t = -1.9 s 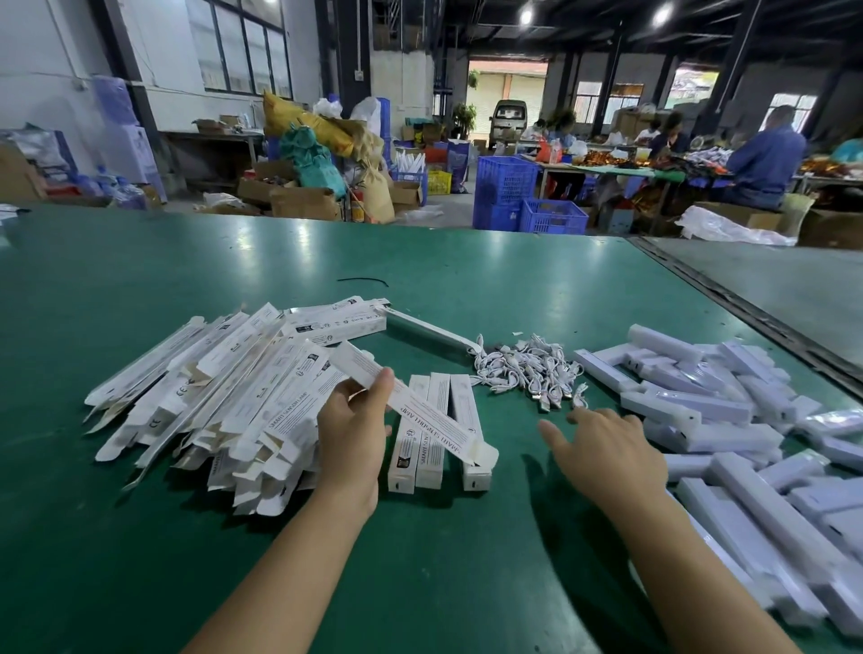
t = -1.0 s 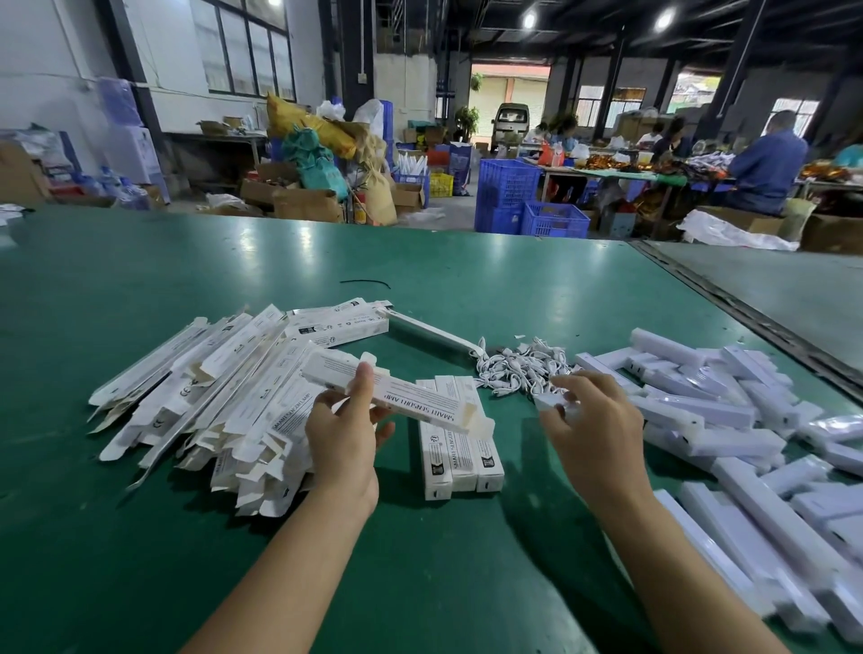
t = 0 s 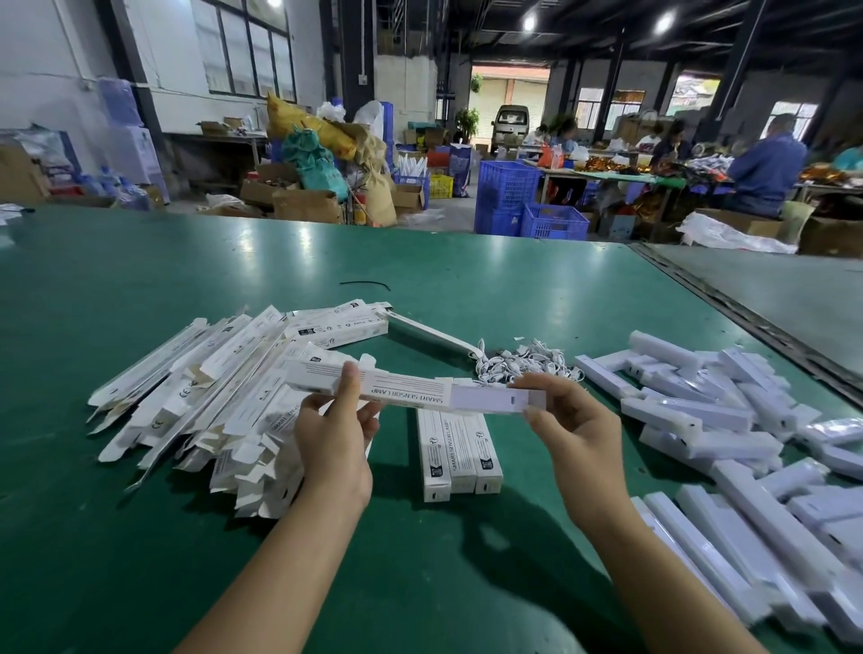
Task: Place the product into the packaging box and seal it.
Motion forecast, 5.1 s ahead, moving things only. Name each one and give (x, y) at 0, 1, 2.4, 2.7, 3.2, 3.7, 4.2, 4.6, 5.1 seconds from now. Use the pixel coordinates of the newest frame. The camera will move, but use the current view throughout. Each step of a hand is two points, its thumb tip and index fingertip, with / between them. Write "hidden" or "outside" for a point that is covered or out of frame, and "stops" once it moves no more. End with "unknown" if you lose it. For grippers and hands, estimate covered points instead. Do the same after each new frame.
white printed lamp box: (375, 386) (415, 398) (396, 399) (397, 402) (396, 400) (419, 404) (421, 405) (420, 404) (426, 396)
small coiled white cable: hidden hidden (542, 440) (545, 443) (508, 417) hidden hidden hidden hidden
left hand: (348, 363)/(346, 381) (419, 381)/(416, 385) (399, 383)/(395, 380) (399, 383)/(396, 381) (402, 385)/(395, 381) (429, 394)/(417, 389) (435, 397)/(420, 391) (432, 395)/(419, 390) (419, 385)/(395, 349)
right hand: (523, 410)/(519, 383) (536, 382)/(471, 369) (526, 433)/(547, 440) (534, 443)/(542, 438) (501, 430)/(504, 411) (498, 427)/(506, 427) (502, 422)/(518, 428) (497, 440)/(501, 415) (480, 451)/(491, 450)

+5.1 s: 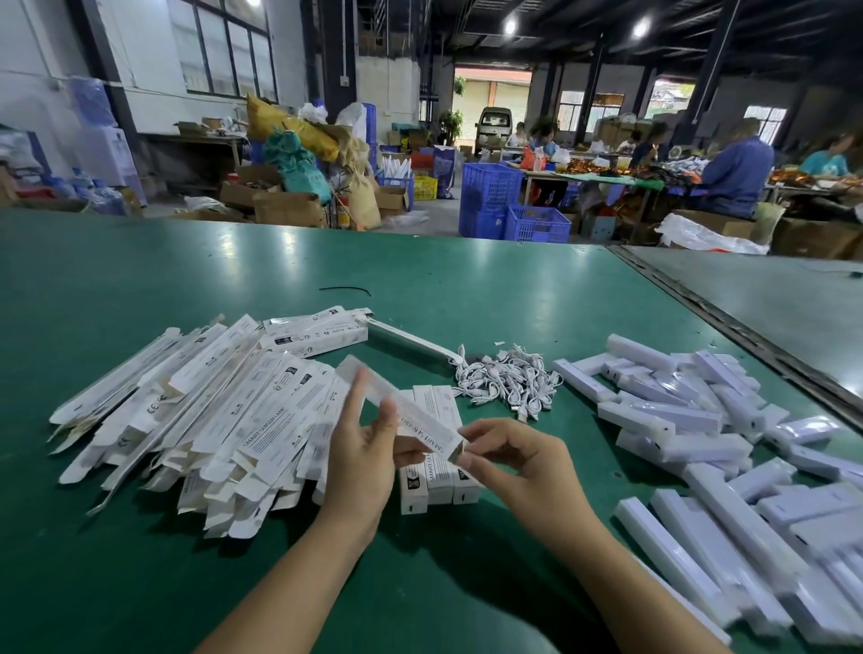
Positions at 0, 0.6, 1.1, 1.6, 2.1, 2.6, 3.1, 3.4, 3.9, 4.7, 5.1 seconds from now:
white printed lamp box: (401, 409) (426, 408) (435, 409) (433, 410) (434, 411) (433, 405) (428, 404) (436, 403) (429, 393) (429, 395) (451, 412)
left hand: (393, 398)/(369, 360) (445, 432)/(440, 390) (449, 426)/(453, 400) (444, 431)/(452, 404) (450, 432)/(455, 404) (461, 442)/(461, 414) (464, 447)/(457, 418) (456, 433)/(460, 415) (443, 419)/(451, 404) (459, 428)/(459, 413) (460, 427)/(471, 419)
right hand: (456, 463)/(466, 462) (463, 476)/(447, 432) (457, 449)/(465, 431) (461, 447)/(462, 429) (467, 444)/(461, 433) (464, 451)/(464, 440) (459, 453)/(463, 445) (461, 453)/(463, 442) (462, 443)/(463, 435) (467, 437)/(463, 433) (460, 436)/(448, 420)

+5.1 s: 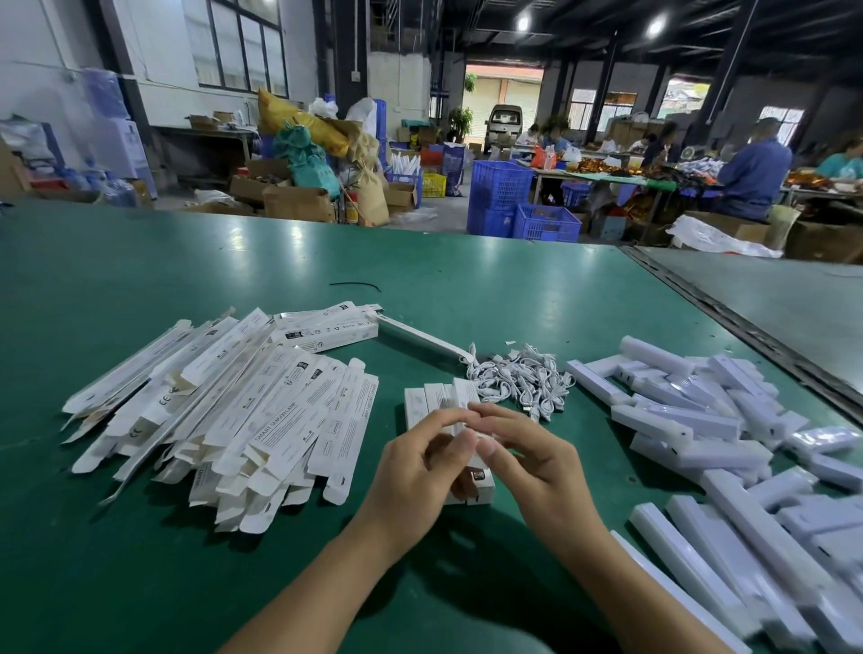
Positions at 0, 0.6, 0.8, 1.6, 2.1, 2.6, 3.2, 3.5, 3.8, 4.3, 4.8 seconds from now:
white printed lamp box: (467, 411) (467, 405) (487, 423) (528, 426) (535, 426) (538, 432) (537, 423) (527, 424) (536, 434) (488, 452) (478, 457)
white printed lamp box: (352, 438) (352, 438) (352, 438) (352, 438) (352, 438) (352, 438) (352, 438) (352, 438) (352, 438) (352, 438) (360, 412)
sealed white lamp box: (417, 407) (417, 407) (417, 407) (417, 407) (417, 407) (417, 407) (417, 407) (417, 407) (417, 407) (419, 421) (412, 476)
sealed white lamp box: (436, 399) (436, 399) (436, 399) (436, 399) (436, 399) (436, 399) (436, 399) (436, 399) (436, 399) (440, 413) (423, 489)
sealed white lamp box: (481, 481) (481, 481) (481, 481) (481, 481) (481, 481) (481, 481) (481, 481) (481, 481) (481, 481) (465, 414) (451, 465)
left hand: (476, 427)/(487, 418) (467, 427)/(485, 416) (478, 432)/(495, 421) (473, 473)/(487, 453) (504, 458)/(499, 436) (501, 464)/(499, 440) (506, 467)/(498, 432) (491, 464)/(496, 443) (505, 474)/(496, 421) (473, 456)/(477, 431) (364, 418)/(335, 373)
right hand: (476, 436)/(464, 419) (472, 459)/(469, 419) (512, 411)/(511, 386) (512, 414)/(492, 413) (527, 408)/(487, 414) (519, 411)/(506, 418) (515, 407)/(502, 406) (502, 417)/(488, 411) (531, 430)/(526, 453) (482, 428)/(487, 453) (517, 419)/(515, 450)

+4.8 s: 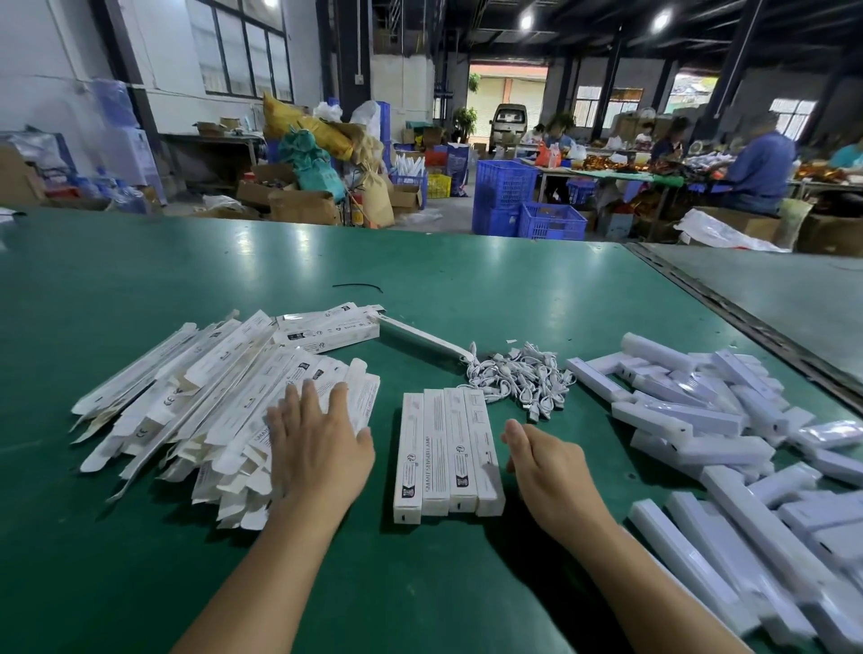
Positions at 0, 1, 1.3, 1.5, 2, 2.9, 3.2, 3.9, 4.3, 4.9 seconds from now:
white printed lamp box: (359, 411) (408, 340) (405, 361) (411, 366) (401, 375) (465, 391) (450, 388) (442, 397) (441, 398) (447, 405)
left hand: (363, 417)/(335, 373) (398, 390)/(389, 384) (391, 369)/(449, 384) (421, 386)/(446, 378) (420, 385)/(414, 372) (489, 448)/(483, 382) (497, 456)/(476, 387) (478, 452)/(455, 405) (475, 440)/(454, 398) (477, 448)/(465, 406)
right hand: (514, 416)/(513, 448) (496, 426)/(487, 447) (475, 429)/(470, 412) (456, 446)/(457, 410) (459, 443)/(456, 421) (496, 411)/(492, 421) (523, 420)/(483, 404) (487, 444)/(483, 445) (479, 456)/(472, 418) (479, 434)/(485, 433)

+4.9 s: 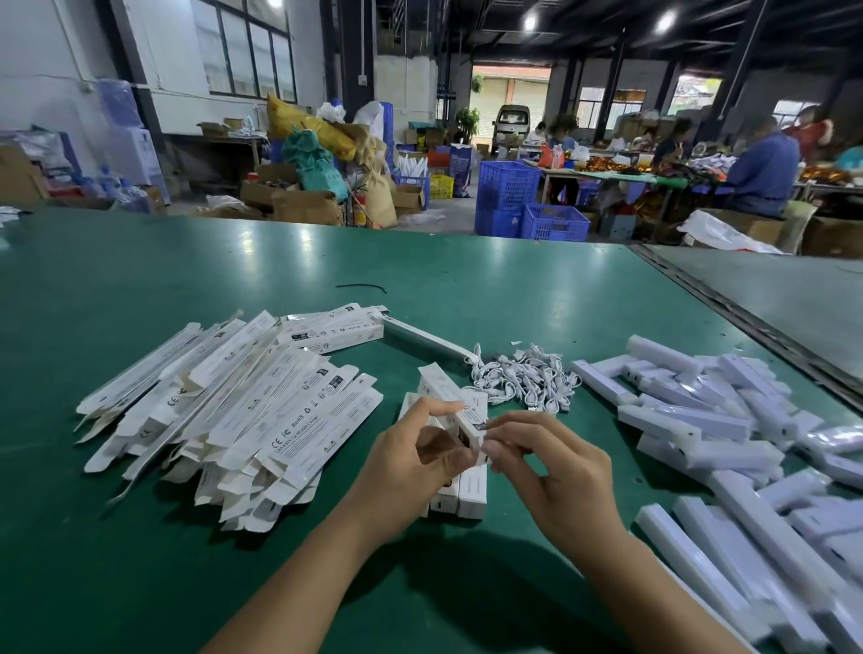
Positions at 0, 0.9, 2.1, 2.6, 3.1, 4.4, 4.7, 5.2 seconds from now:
white printed lamp box: (454, 407) (448, 402) (464, 430) (408, 418) (378, 401) (391, 396) (409, 403) (397, 399)
white bar lamp: (659, 423) (659, 423) (659, 423) (655, 437) (543, 413) (488, 409) hidden hidden
left hand: (484, 451)/(471, 408) (489, 457)/(467, 404) (472, 442)/(462, 437) (401, 380)/(399, 392) (395, 383)/(386, 377) (407, 390)/(392, 374) (429, 398)/(423, 389) (408, 386)/(403, 382)
right hand: (486, 437)/(491, 436) (486, 451)/(487, 441) (529, 411)/(520, 408) (660, 445)/(632, 409) (530, 423)/(532, 389) (531, 406)/(534, 391) (518, 422)/(488, 385) (513, 428)/(521, 406)

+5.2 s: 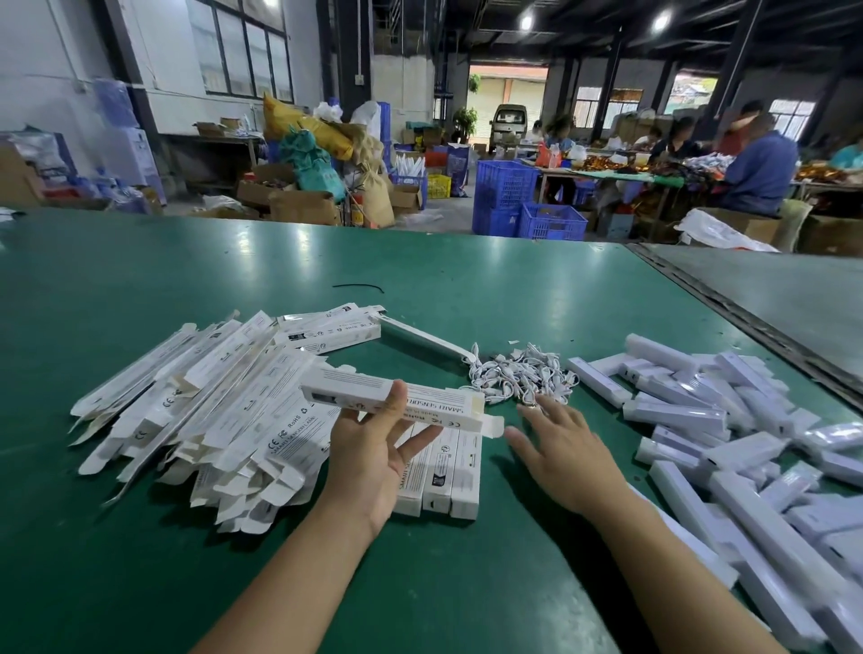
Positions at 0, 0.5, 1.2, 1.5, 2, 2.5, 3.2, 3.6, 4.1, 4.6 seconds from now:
white printed lamp box: (394, 399) (392, 396) (392, 396) (391, 395) (393, 396) (392, 396) (443, 444) (445, 455) (438, 450) (431, 435)
small coiled white cable: (534, 405) (538, 441) (521, 453) (520, 470) (526, 474) (534, 466) (489, 430) (490, 453) (485, 452) (497, 438)
left hand: (404, 386)/(400, 382) (403, 385)/(399, 381) (399, 383)/(395, 379) (397, 381)/(394, 377) (398, 384)/(396, 380) (398, 384)/(395, 383) (447, 413)/(471, 422) (453, 421)/(471, 421) (448, 414)/(460, 418) (428, 391)/(437, 401)
right hand: (511, 427)/(518, 405) (524, 453)/(526, 425) (530, 454)/(523, 416) (516, 480)/(486, 450) (509, 501)/(505, 444) (509, 484)/(510, 437) (483, 464)/(498, 399) (473, 474)/(467, 434) (485, 461)/(483, 450) (502, 434)/(499, 432)

